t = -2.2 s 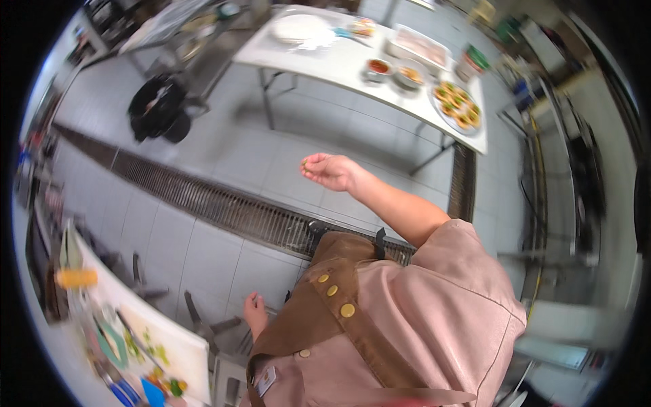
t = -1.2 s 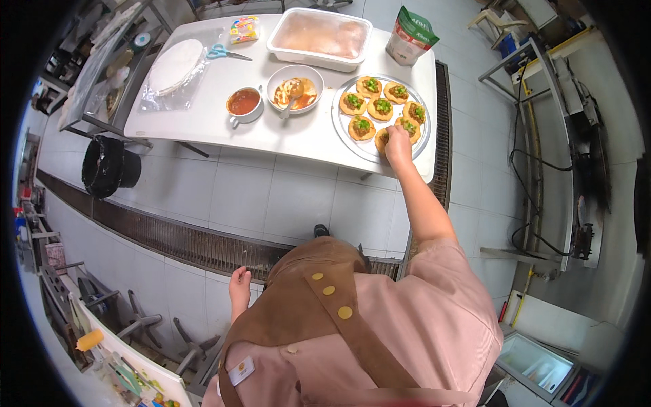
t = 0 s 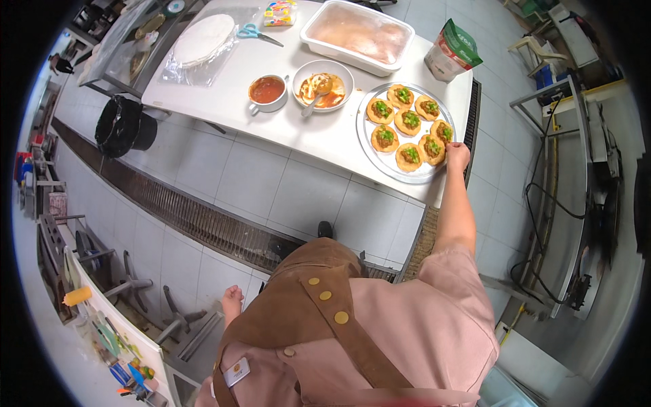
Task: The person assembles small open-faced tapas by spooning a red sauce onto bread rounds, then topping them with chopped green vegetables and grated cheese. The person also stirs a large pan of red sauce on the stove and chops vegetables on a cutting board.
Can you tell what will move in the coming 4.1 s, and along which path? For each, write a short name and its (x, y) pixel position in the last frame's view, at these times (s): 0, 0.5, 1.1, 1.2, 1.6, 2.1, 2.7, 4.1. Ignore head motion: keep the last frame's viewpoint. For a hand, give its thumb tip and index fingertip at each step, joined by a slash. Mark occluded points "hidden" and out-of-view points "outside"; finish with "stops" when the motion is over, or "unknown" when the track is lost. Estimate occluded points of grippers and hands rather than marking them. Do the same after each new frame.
left hand: (238, 288)/(237, 286) (238, 280)/(236, 277) (243, 289)/(241, 288) (240, 290)/(239, 287) (205, 310)/(204, 304) (149, 341)/(151, 337) (120, 347)/(124, 346) (116, 340)/(117, 339)
right hand: (450, 145)/(451, 146) (434, 129)/(435, 128) (437, 140)/(443, 136) (432, 139)/(436, 132) (259, 165)/(262, 156) (173, 205)/(172, 198) (129, 239)/(127, 232) (191, 257)/(196, 251)

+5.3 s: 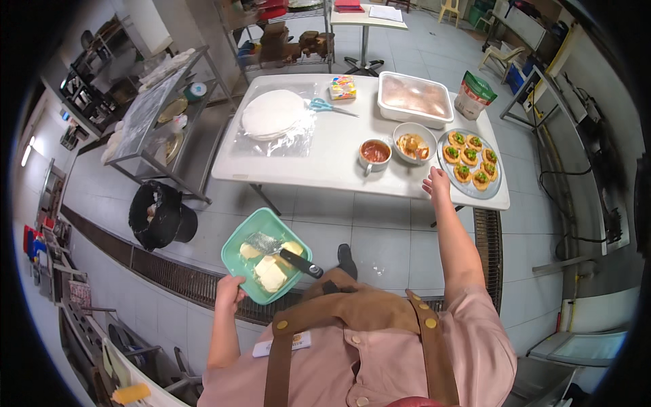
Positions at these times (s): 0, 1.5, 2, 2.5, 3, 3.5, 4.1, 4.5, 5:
green plastic tub: (265, 254) (327, 164) (413, 169) (416, 155) stops
black-handled grater: (285, 254) (343, 175) (429, 175) (434, 151) (402, 144) (400, 146) (416, 147) (421, 144) (422, 143)
chunk of cheese: (291, 250) (356, 166) (430, 181) (438, 163) (427, 172) (425, 178) (425, 151) (433, 145) (430, 144)
left hand: (242, 278)/(244, 279) (294, 176)/(297, 178) (385, 168)/(384, 171) (411, 160)/(408, 169) (395, 165)/(394, 167) (392, 170)/(391, 170) (409, 170)/(409, 170) (413, 166)/(413, 169) (414, 165)/(414, 168)
right hand: (431, 168)/(434, 170) (389, 157)/(386, 160) (455, 183)/(454, 186) (428, 181)/(435, 174) (434, 172)/(431, 163) (430, 179)/(427, 170) (422, 155)/(424, 142) stops

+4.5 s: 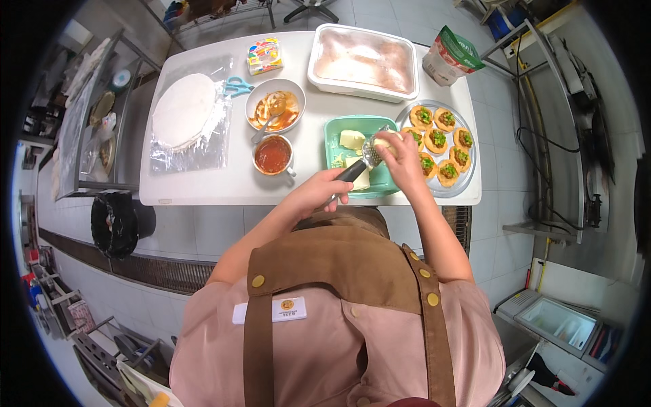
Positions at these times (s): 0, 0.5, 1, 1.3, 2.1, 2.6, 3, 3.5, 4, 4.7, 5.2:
chunk of cheese: (384, 144) (379, 144) (377, 139) (381, 136) (396, 133) (395, 132) (389, 136) (389, 138) (380, 142) (383, 138) (376, 144)
right hand: (376, 150)/(377, 138) (371, 153)/(372, 145) (366, 151)/(368, 143) (374, 134)/(374, 129) (387, 140)/(400, 123) (383, 137)/(398, 124) (379, 143)/(393, 128) (379, 145)/(395, 130) (372, 151)/(386, 135) (373, 144)/(391, 127) (368, 151)/(382, 131)

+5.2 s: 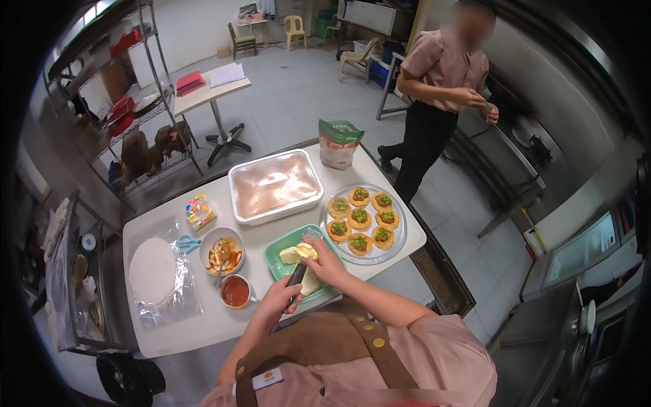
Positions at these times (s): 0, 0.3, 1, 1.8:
chunk of cheese: (306, 250) (317, 233) (318, 234) (305, 249)
right hand: (304, 258)/(306, 237) (311, 241)/(319, 226) (313, 245)/(314, 227) (307, 252)/(303, 241)

